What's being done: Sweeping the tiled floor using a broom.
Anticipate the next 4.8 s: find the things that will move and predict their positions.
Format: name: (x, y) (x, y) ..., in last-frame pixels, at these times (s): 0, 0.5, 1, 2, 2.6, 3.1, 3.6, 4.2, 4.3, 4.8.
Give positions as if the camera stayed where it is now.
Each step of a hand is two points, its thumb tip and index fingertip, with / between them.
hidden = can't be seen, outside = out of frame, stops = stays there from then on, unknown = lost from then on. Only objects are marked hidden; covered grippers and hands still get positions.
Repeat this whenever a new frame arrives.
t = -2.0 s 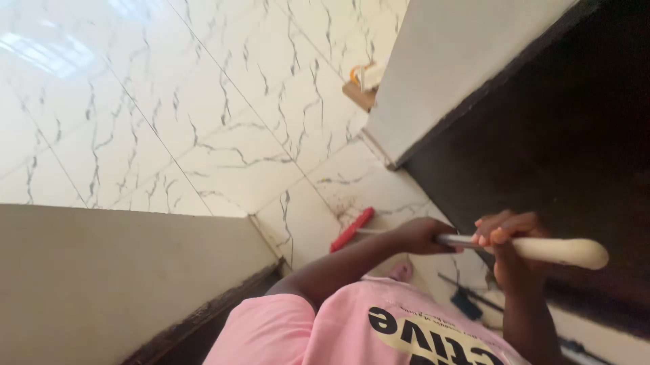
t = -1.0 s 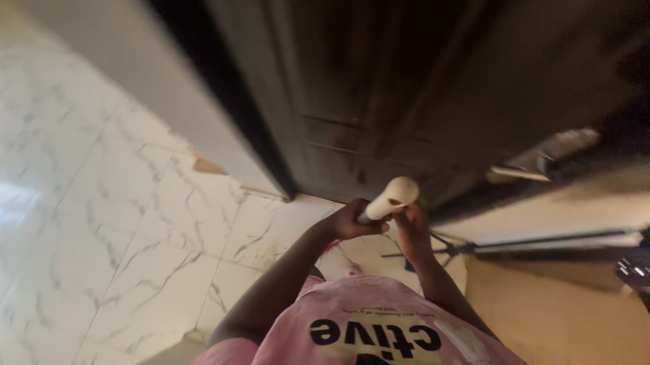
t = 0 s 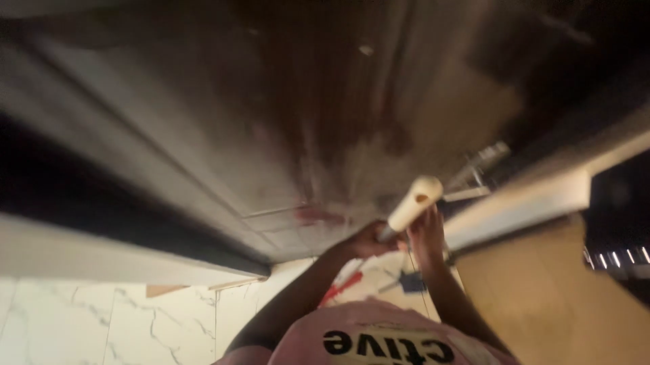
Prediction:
red broom with metal pole and cream grip: (388, 232) (389, 222) (394, 204) (420, 195) (414, 192) (396, 184) (365, 165) (348, 166) (352, 171) (385, 212)
dark wooden door with metal handle: (325, 122) (325, 122) (325, 122) (325, 122) (312, 111) (279, 103) (284, 211) stops
left hand: (402, 246)/(403, 235) (409, 236)/(403, 234) (418, 219)/(418, 217) (435, 212)/(436, 210) (432, 208)/(432, 207) (416, 193)/(414, 190) (380, 170)/(382, 155) (362, 164)/(366, 156) (368, 174)/(370, 168) (396, 221)/(401, 206)
right hand: (422, 208)/(425, 200) (433, 187)/(410, 189) (446, 178)/(431, 178) (436, 191)/(441, 189) (430, 182)/(435, 183) (414, 163)/(410, 151) (361, 164)/(363, 142) (341, 163)/(342, 144) (345, 167)/(345, 149) (383, 217)/(380, 212)

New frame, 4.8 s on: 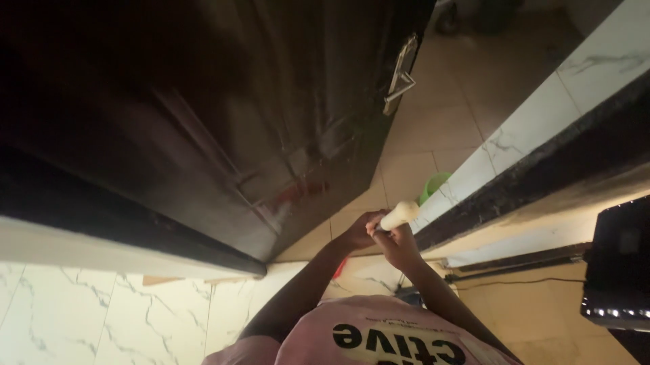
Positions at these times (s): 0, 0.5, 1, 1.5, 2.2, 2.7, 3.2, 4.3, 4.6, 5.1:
red broom with metal pole and cream grip: (378, 227) (385, 267) (367, 290) (323, 331) (288, 359) (319, 319) (342, 319) (269, 336) outside outside
left hand: (390, 237)/(397, 222) (389, 273)/(388, 266) (379, 287)/(376, 276) (342, 318)/(341, 310) (321, 331)/(310, 339) (344, 302)/(331, 307) (365, 305)/(351, 311) (315, 315)/(303, 321) (287, 358)/(280, 361) outside
right hand: (375, 234)/(371, 228) (381, 295)/(381, 282) (363, 325)/(363, 309) (334, 361)/(353, 347) outside outside/(321, 359) outside/(347, 363) outside outside outside

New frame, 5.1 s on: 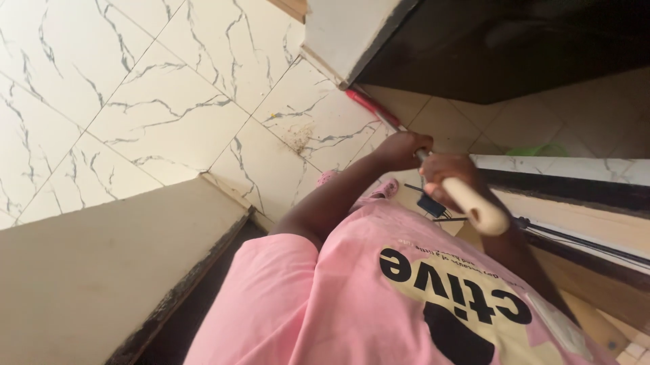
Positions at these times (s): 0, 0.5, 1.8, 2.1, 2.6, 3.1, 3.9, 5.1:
red broom with metal pole and cream grip: (422, 155) (423, 193) (461, 285) (409, 253) (367, 221) (368, 205) (327, 160) (403, 83)
left hand: (425, 163)/(423, 154) (424, 194)/(413, 185) (448, 272)/(445, 266) (409, 244)/(392, 238) (366, 218)/(358, 211) (368, 210)/(363, 197) (339, 157)/(329, 159) (389, 97)/(380, 98)
right hand: (427, 194)/(439, 189) (462, 236)/(473, 240) (539, 363)/(518, 337) (451, 319)/(448, 294) (395, 277)/(400, 253) (430, 269)/(419, 243) (349, 190)/(362, 174) (463, 60)/(459, 66)

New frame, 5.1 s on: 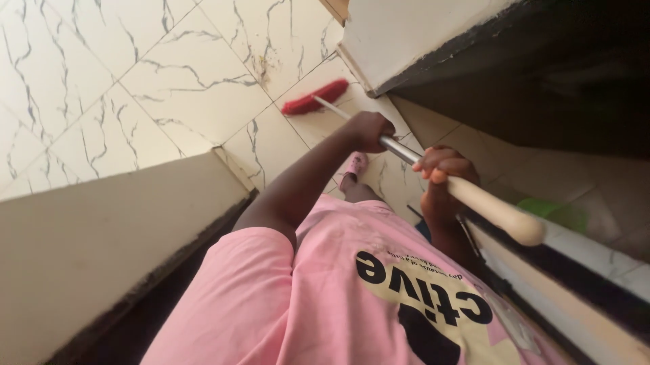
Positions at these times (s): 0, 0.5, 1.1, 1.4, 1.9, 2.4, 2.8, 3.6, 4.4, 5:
red broom with metal pole and cream grip: (397, 149) (404, 126) (296, 139) (228, 76) (210, 79) (168, 14) (203, 105) (220, 162) (344, 258) (255, 196)
left hand: (391, 145)/(382, 142) (389, 122)/(385, 117) (313, 140)/(302, 142) (258, 66)/(253, 71) (243, 84)/(243, 100) (201, 35)/(201, 28) (223, 106)/(228, 112) (228, 142)/(227, 141) (338, 237)/(335, 248) (257, 170)/(256, 169)
right hand: (435, 174)/(437, 170) (476, 154)/(471, 140) (293, 120)/(311, 115) (192, 91)/(218, 72) (153, 7)/outside outside (84, 39)/(89, 22) (166, 180)/(165, 162) (349, 256)/(342, 254) (219, 216)/(230, 185)

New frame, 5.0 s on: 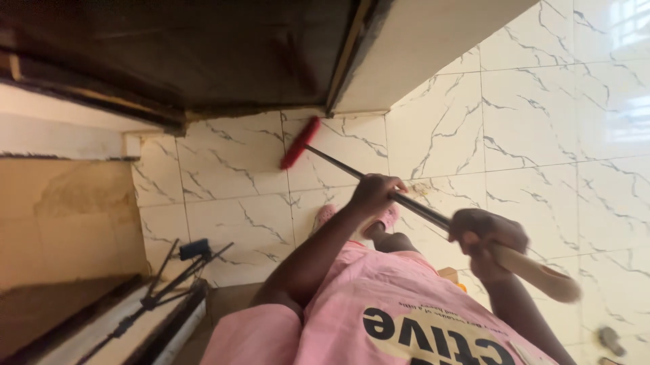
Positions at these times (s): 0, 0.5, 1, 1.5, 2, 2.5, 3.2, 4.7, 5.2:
red broom with metal pole and cream grip: (406, 202) (469, 213) (557, 224) (632, 225) (604, 173) outside outside outside outside
left hand: (403, 192)/(403, 190) (448, 207)/(447, 205) (509, 208)/(507, 209) (580, 211)/(583, 218) (540, 174)/(543, 180) (628, 148)/(634, 155) outside outside outside
right hand: (469, 231)/(476, 246) (545, 241)/(553, 253) outside outside outside outside outside outside outside

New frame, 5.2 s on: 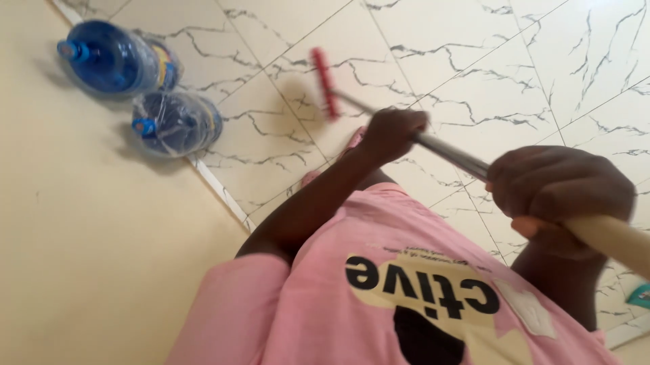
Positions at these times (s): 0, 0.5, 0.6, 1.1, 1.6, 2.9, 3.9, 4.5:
red broom with metal pole and cream grip: (445, 152) (470, 91) (505, 64) outside outside outside outside outside
left hand: (422, 124)/(418, 130) (436, 92)/(441, 95) (472, 73)/(476, 78) outside outside outside outside outside
right hand: (515, 227)/(545, 231) (548, 98)/(561, 111) (587, 61)/(611, 81) outside outside unknown

